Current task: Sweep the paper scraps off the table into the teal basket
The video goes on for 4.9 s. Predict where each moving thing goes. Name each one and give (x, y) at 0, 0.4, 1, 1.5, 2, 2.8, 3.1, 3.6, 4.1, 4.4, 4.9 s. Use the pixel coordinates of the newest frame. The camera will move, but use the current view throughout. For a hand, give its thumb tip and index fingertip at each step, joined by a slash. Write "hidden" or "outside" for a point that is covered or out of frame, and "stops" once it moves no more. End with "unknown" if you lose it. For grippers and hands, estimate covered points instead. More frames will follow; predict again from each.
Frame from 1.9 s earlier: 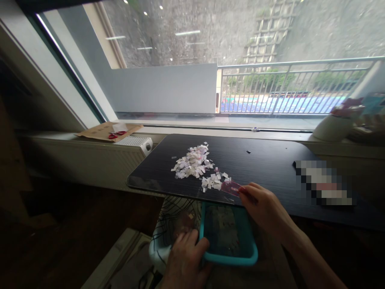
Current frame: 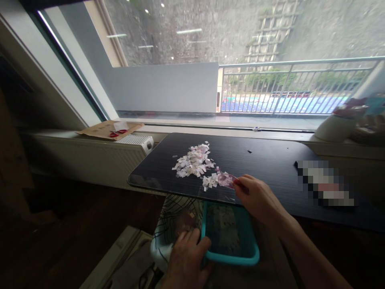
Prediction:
translucent pink scraper: (227, 181) (226, 184) (239, 188) (238, 183) (231, 181) (235, 191) (233, 191) (235, 194) (234, 187) (235, 193) (231, 190)
right hand: (238, 185)/(237, 192) (238, 189)/(237, 195) (247, 194)/(247, 201) (244, 188)/(242, 193) (238, 188)/(235, 189) (244, 195)/(242, 198) (241, 196)/(240, 200) (243, 198)/(242, 203) (242, 194)/(240, 197) (244, 198)/(242, 202) (240, 196)/(239, 201)

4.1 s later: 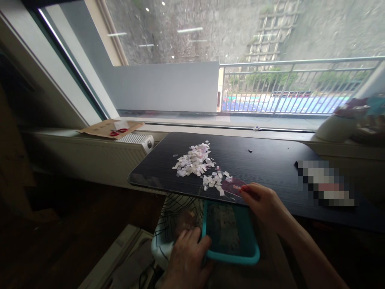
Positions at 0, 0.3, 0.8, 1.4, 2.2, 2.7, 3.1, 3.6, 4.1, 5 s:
translucent pink scraper: (234, 186) (236, 192) (231, 189) (228, 184) (231, 193) (233, 180) (231, 182) (234, 189) (237, 191) (226, 184)
right hand: (242, 193)/(240, 196) (244, 197)/(243, 201) (240, 195)/(239, 200) (238, 188)/(237, 194) (239, 196)/(239, 203) (242, 188)/(241, 194) (241, 188)/(241, 196) (243, 193)/(241, 200) (245, 196)/(244, 203) (235, 190)/(234, 195)

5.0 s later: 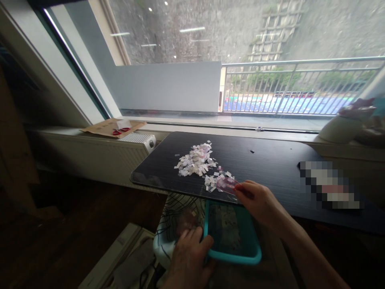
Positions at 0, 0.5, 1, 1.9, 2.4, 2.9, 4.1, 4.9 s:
teal plastic basket: (232, 231) (233, 233) (231, 232) (253, 250) (254, 249) (253, 250) (250, 247) (249, 247)
translucent pink scraper: (227, 185) (230, 190) (241, 190) (221, 188) (223, 193) (231, 192) (221, 186) (218, 186)
white bin with striped liner: (179, 226) (180, 227) (178, 226) (198, 231) (197, 231) stops
left hand: (206, 257)/(211, 250) (206, 257)/(210, 250) (208, 255)/(211, 249) (236, 280)/(226, 267) (234, 281)/(225, 266) (233, 278)/(225, 266) (227, 279)/(222, 264) (229, 278)/(222, 264)
right hand: (236, 191)/(235, 196) (240, 195)/(239, 201) (248, 198)/(250, 205) (230, 194)/(232, 203) (231, 193)/(233, 204) (238, 199)/(238, 208) (228, 191)/(232, 202) (226, 190)/(229, 200)

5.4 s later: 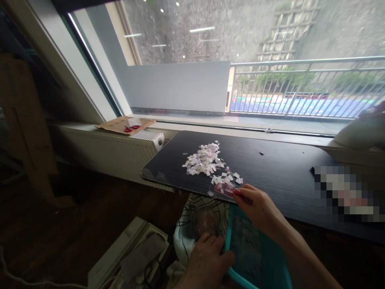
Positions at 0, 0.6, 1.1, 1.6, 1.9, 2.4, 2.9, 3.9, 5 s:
teal plastic basket: (254, 248) (251, 248) (237, 237) (239, 237) (240, 238) (242, 239) (266, 249) (268, 250) (217, 232)
translucent pink scraper: (226, 189) (223, 198) (243, 186) (243, 180) (243, 183) (241, 183) (249, 185) (235, 187) (232, 186)
white bin with striped liner: (200, 228) (198, 226) (186, 221) (188, 222) (189, 222) (190, 223) (208, 228) (208, 227) (166, 223)
left hand: (233, 278)/(227, 263) (227, 275)/(224, 259) (207, 256)/(213, 248) unknown
right hand: (235, 195)/(234, 202) (234, 199)/(233, 208) (252, 193)/(248, 191) (252, 178)/(248, 178) (254, 181)/(249, 182) (252, 184)/(247, 184) (258, 192)/(253, 193) (247, 194)/(242, 195) (242, 189)/(237, 190)

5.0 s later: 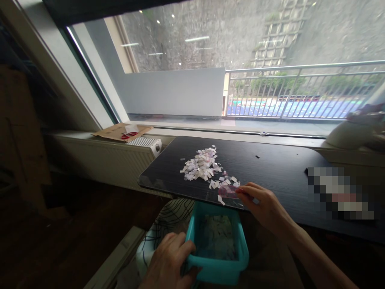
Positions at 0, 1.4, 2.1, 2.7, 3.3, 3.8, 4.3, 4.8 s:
teal plastic basket: (217, 239) (220, 239) (222, 238) (225, 240) (224, 239) (263, 253) (270, 257) (271, 256)
translucent pink scraper: (229, 191) (231, 186) (225, 184) (227, 183) (234, 185) (240, 185) (231, 192) (239, 191)
white bin with striped liner: (164, 232) (167, 230) (169, 230) (170, 234) (170, 231) (200, 236) (208, 236) (208, 235)
left hand: (190, 266)/(192, 261) (193, 261)/(196, 258) (199, 267)/(196, 260) (201, 270)/(199, 262) (200, 267)/(199, 259) (229, 267)/(225, 272) (242, 270)/(237, 270) (243, 268)/(237, 268)
right hand: (239, 194)/(234, 194) (242, 188)/(238, 189) (234, 185)/(230, 188) (234, 185)/(232, 187) (244, 188)/(240, 190) (248, 191)/(243, 191) (243, 196)/(238, 196) (251, 200)/(244, 199)

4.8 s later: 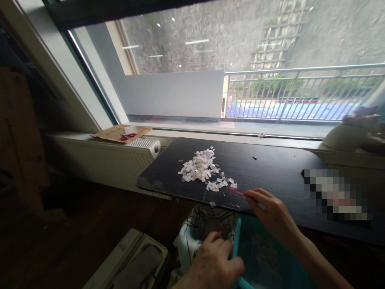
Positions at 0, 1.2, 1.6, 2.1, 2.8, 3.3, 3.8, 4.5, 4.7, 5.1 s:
teal plastic basket: (268, 257) (262, 255) (260, 253) (237, 248) (221, 239) stops
translucent pink scraper: (237, 192) (225, 202) (224, 196) (226, 187) (226, 193) (227, 191) (224, 191) (226, 194) (223, 188) (226, 195)
white bin with striped liner: (205, 236) (203, 233) (202, 232) (182, 230) (170, 229) stops
left hand: (239, 269)/(234, 269) outside/(231, 267) outside/(230, 267) (210, 275)/(207, 266) (196, 263)/(196, 259) stops
right hand: (248, 201)/(242, 200) (237, 203)/(233, 207) (234, 200)/(229, 203) (238, 193)/(232, 193) (238, 198)/(233, 199) (237, 195)/(233, 196) (235, 195)/(231, 196) (237, 197)/(233, 199) (236, 193)/(231, 194) (238, 199)/(234, 201)

